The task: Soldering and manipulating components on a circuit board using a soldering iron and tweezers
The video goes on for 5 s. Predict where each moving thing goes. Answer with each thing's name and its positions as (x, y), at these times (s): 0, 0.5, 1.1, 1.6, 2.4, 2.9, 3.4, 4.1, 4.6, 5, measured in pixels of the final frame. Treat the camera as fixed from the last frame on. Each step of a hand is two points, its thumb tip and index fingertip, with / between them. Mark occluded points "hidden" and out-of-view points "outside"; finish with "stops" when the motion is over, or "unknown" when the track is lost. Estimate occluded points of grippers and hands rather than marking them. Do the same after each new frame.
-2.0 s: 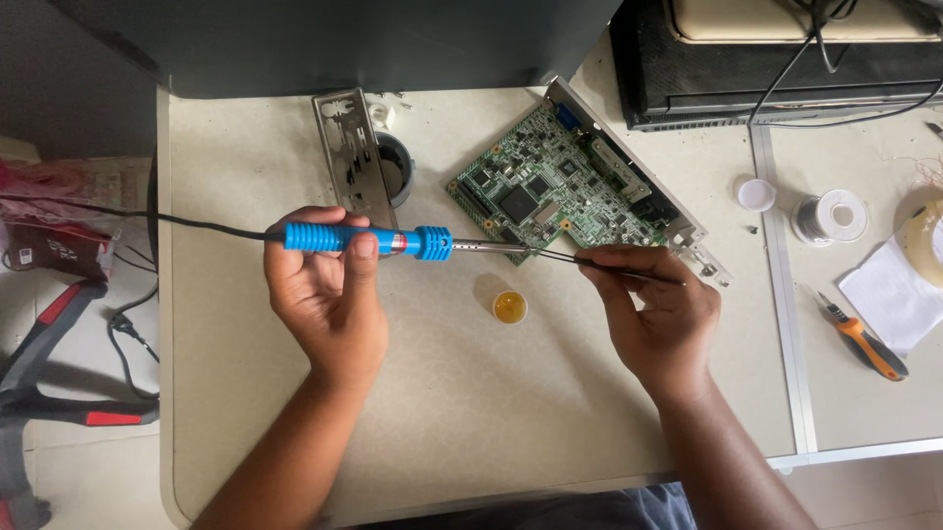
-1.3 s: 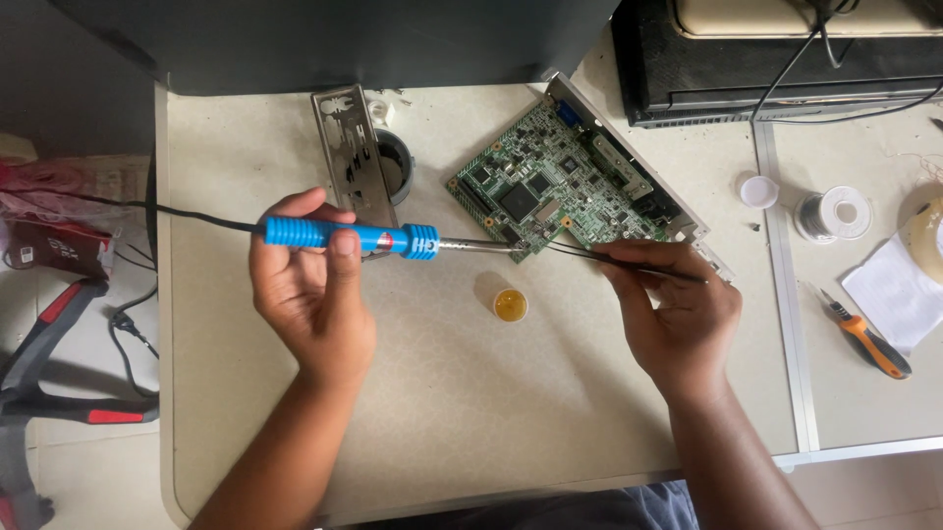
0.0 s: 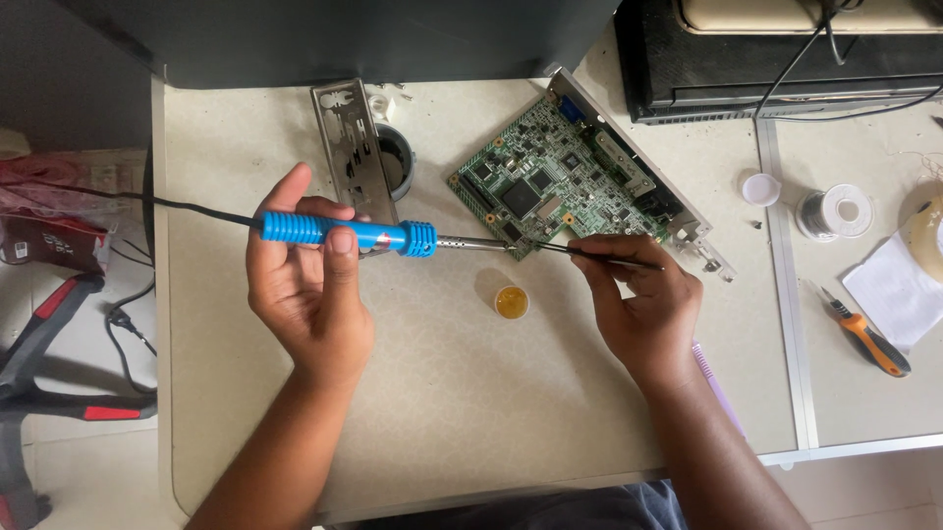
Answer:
blue soldering iron: (380, 237) (385, 236) (387, 234) (387, 233) (384, 231) (401, 232) (410, 234) (413, 233) (430, 234) (446, 229)
black curved tweezers: (595, 256) (599, 266) (595, 266) (593, 264) (613, 269) (672, 329) (672, 348) (668, 346) stops
left hand: (343, 231)/(301, 176) (343, 228)/(301, 173) (346, 227)/(303, 167) (348, 227)/(303, 167) (345, 222)/(297, 164) (361, 231)/(319, 172) (373, 237)/(326, 175) (376, 236)/(330, 174) (398, 234)/(351, 166) (422, 228)/(374, 148)
right hand: (582, 252)/(589, 246) (586, 262)/(597, 257) (579, 263)/(590, 258) (578, 263)/(589, 256) (594, 267)/(607, 258) (662, 330)/(675, 319) (662, 351)/(676, 341) (658, 350)/(670, 340) (652, 350)/(664, 338) (648, 349)/(662, 336)

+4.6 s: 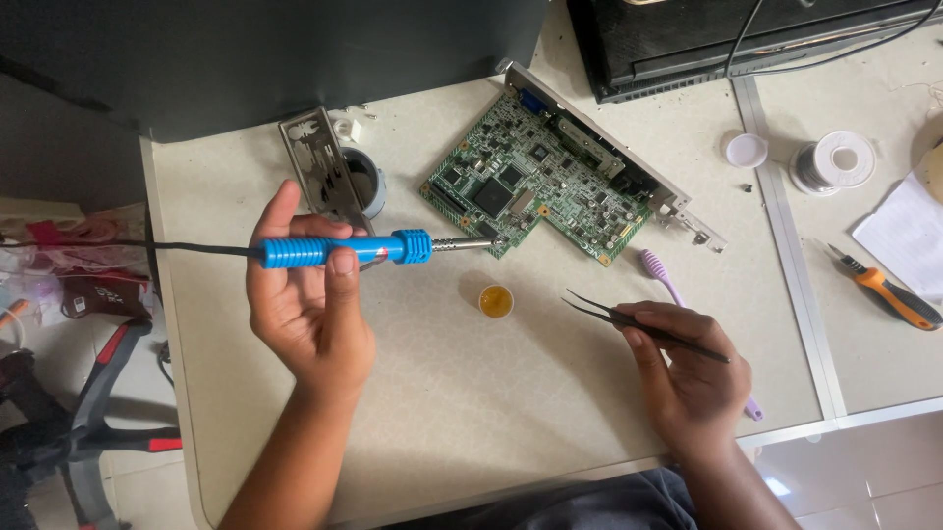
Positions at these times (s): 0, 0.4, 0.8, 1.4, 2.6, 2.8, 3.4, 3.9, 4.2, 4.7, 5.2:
blue soldering iron: (376, 249) (388, 242) (395, 238) (394, 236) (391, 220) (393, 225) stops
black curved tweezers: (644, 327) (642, 326) (646, 323) (643, 323) (600, 268) (602, 268) (600, 269) (600, 266) (598, 267) (581, 260) (572, 257)
left hand: (342, 254)/(290, 196) (360, 245)/(305, 177) (368, 241)/(313, 169) (365, 239)/(310, 171) (362, 218)/(318, 156) (366, 226)/(316, 163) (366, 228)/(317, 166) (370, 230)/(324, 168) (370, 232)/(321, 167) (372, 233)/(316, 157) (374, 233)/(316, 160)
right hand: (632, 334)/(644, 320) (628, 332)/(641, 318) (630, 327)/(646, 314) (629, 327)/(642, 311) (581, 264)/(594, 258) (584, 262)/(595, 257) (581, 264)/(592, 259) (581, 261)/(592, 256) (581, 263)/(592, 255) (561, 256)/(572, 253) (554, 253)/(567, 250)

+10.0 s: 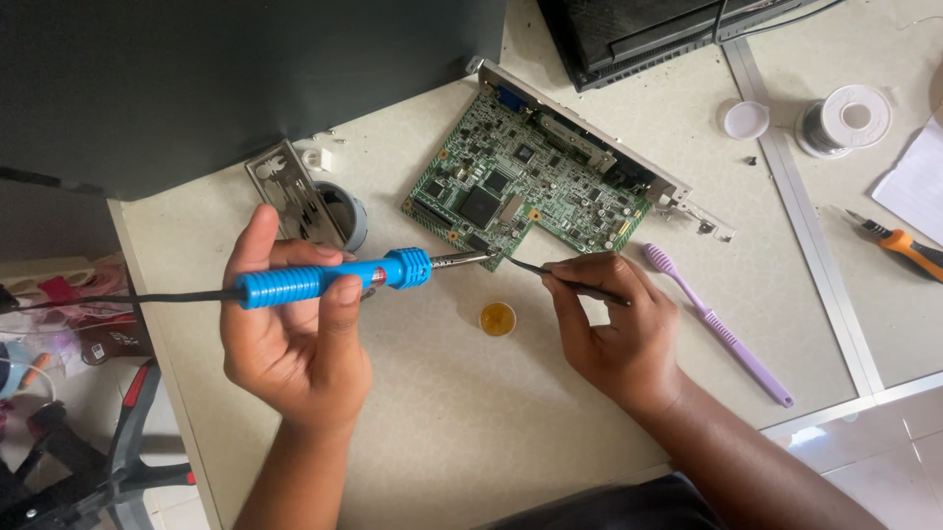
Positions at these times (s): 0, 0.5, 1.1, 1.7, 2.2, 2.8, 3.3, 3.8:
blue soldering iron: (368, 274) (366, 275) (365, 277) (272, 312) (229, 394) (305, 361) (342, 302) (342, 295)
black curved tweezers: (567, 283) (568, 284) (564, 282) (695, 364) (671, 409) (678, 412) (677, 405) (678, 398)
left hand: (348, 277)/(264, 221) (342, 276)/(260, 220) (339, 280)/(259, 226) (220, 331)/(118, 274) (166, 432)/(114, 403) (254, 376)/(221, 362) (296, 307)/(279, 295) (294, 298)/(276, 285)
right hand: (551, 276)/(560, 273) (554, 277)/(560, 271) (551, 278)/(556, 272) (673, 367)/(696, 361) (658, 413)/(670, 405) (665, 419)/(681, 415) (666, 412)/(675, 402) (666, 406)/(680, 395)

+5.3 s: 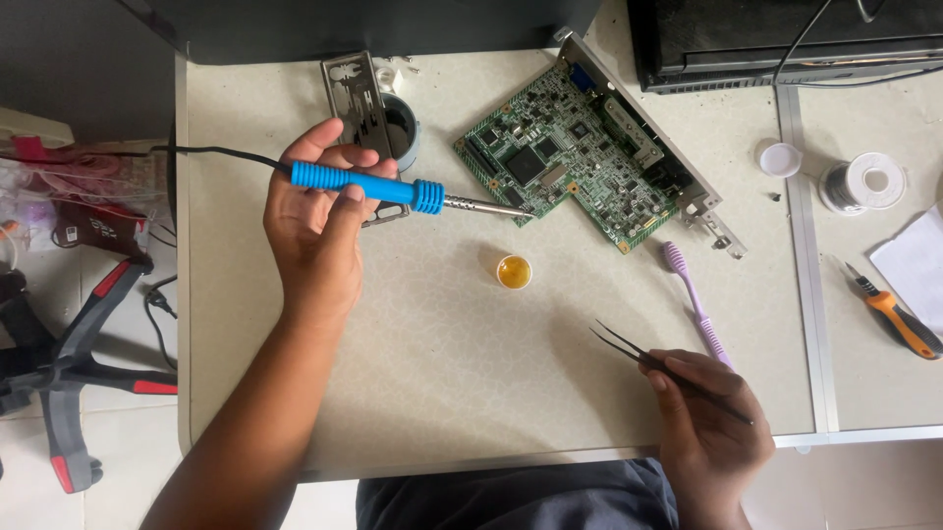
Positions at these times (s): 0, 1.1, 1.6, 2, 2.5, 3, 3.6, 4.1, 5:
blue soldering iron: (401, 191) (395, 186) (397, 185) (399, 182) (387, 182) (391, 210) (392, 215) (384, 196) (396, 180)
black curved tweezers: (669, 372) (667, 371) (670, 372) (658, 286) (624, 246) (660, 310) (656, 317) (664, 304) (641, 261)
left hand: (358, 185)/(337, 130) (349, 182)/(322, 157) (353, 181)/(325, 159) (354, 179)/(326, 157) (344, 176)/(311, 152) (351, 194)/(324, 167) (352, 199)/(319, 168) (335, 185)/(302, 166) (353, 173)/(323, 157)
right hand: (656, 377)/(670, 368) (653, 376)/(669, 370) (658, 375)/(672, 366) (638, 285)/(665, 277) (607, 241)/(623, 238) (646, 307)/(661, 299) (639, 315)/(655, 307) (649, 305)/(668, 294) (629, 259)/(645, 252)

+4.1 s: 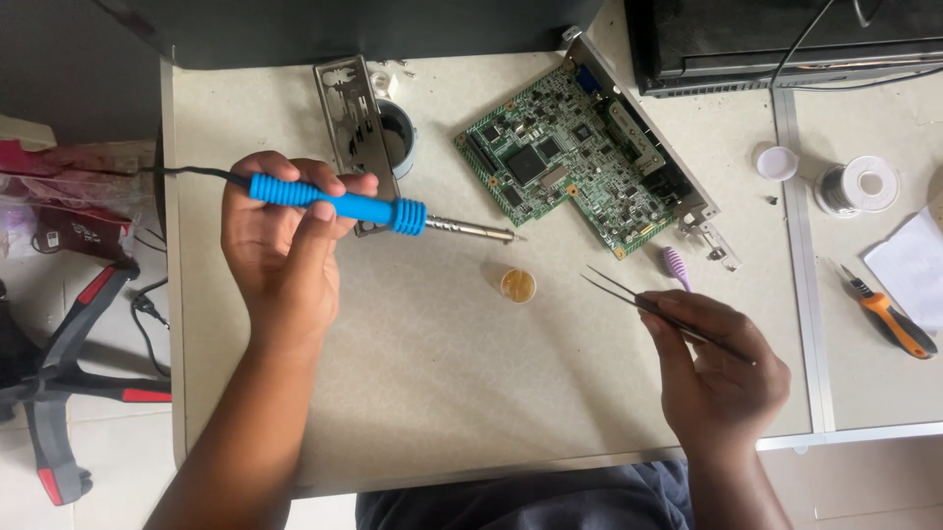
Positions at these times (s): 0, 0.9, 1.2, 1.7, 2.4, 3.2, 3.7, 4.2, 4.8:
blue soldering iron: (382, 212) (393, 194) (393, 194) (390, 193) (371, 191) (362, 195) (382, 200) stops
black curved tweezers: (665, 315) (641, 270) (640, 271) (639, 271) (593, 238) (595, 235) (622, 236) stops
left hand: (330, 202)/(295, 183) (348, 188)/(317, 173) (350, 190)/(315, 173) (350, 189)/(313, 173) (329, 188)/(292, 173) (322, 190)/(286, 172) (342, 194)/(312, 176) stops
right hand: (650, 315)/(669, 305) (628, 268)/(645, 261) (627, 267)/(644, 259) (626, 269)/(640, 262) (584, 233)/(590, 229) (581, 234)/(590, 227) (611, 233)/(618, 226) (609, 235)/(623, 228) (602, 235)/(619, 228)

